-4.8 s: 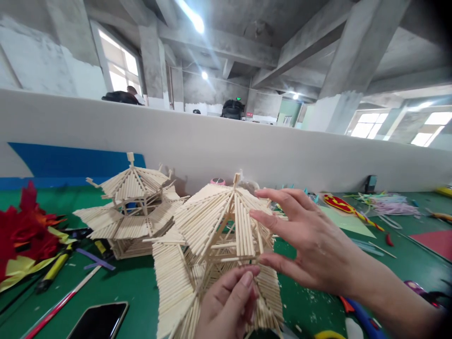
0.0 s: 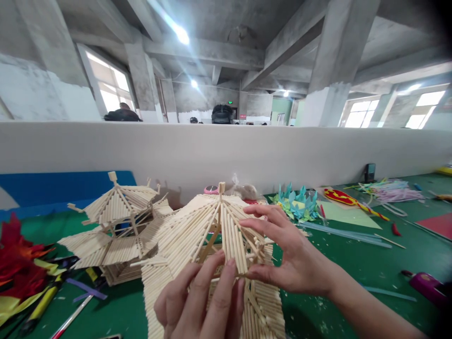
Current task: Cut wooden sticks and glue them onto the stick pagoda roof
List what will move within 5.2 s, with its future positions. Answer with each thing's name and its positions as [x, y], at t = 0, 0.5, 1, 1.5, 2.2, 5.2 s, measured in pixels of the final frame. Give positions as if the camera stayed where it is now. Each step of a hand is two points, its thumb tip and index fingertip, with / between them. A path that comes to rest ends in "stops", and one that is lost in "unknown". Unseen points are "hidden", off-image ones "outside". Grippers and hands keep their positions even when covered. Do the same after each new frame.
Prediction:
short wooden stick: [243, 249] [242, 247] [243, 248] [244, 248] [242, 254] outside
left hand: [227, 277]/[230, 262] [226, 275]/[234, 263] [225, 276]/[231, 262] [227, 276]/[233, 262] [226, 278]/[232, 264] outside
right hand: [250, 276]/[241, 227] [249, 278]/[241, 224] [249, 282]/[242, 220] [248, 276]/[242, 221] [249, 276]/[239, 234] outside/[263, 322]

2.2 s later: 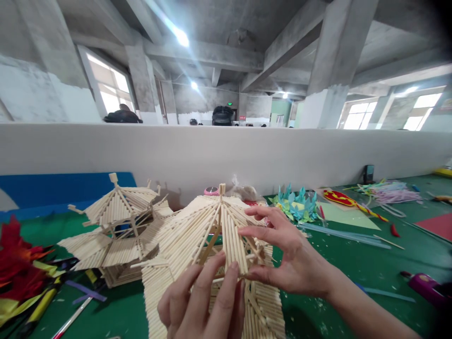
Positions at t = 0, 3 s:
short wooden stick: [243, 254] outside
left hand: [226, 278]/[232, 264] outside
right hand: [249, 276]/[240, 235] outside/[264, 321]

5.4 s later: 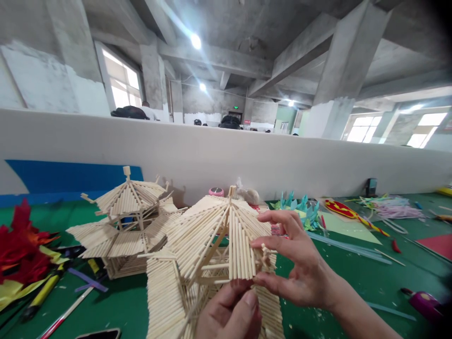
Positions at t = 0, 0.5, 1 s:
short wooden stick: [253, 261] [268, 253] outside
right hand: [259, 277]/[254, 249] [271, 276]/[269, 240] outside

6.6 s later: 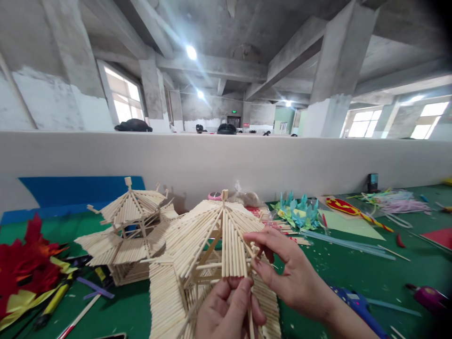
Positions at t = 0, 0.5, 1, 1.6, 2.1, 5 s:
long wooden stick: [249, 292] [250, 300] [250, 302] [251, 308] outside outside
right hand: [258, 263]/[243, 241] [259, 264]/[240, 248] [259, 264]/[241, 246] [266, 274]/[253, 233] outside outside

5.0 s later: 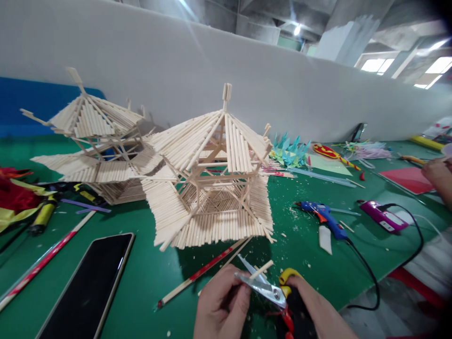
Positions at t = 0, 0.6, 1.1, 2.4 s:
long wooden stick: [253, 277] [253, 276] [267, 290] hidden
left hand: [248, 287]/[255, 288] [247, 286]/[252, 291] [259, 308]/[264, 296] unknown
right hand: [286, 329]/[274, 288] [289, 329]/[273, 289] [272, 319]/[267, 275] unknown

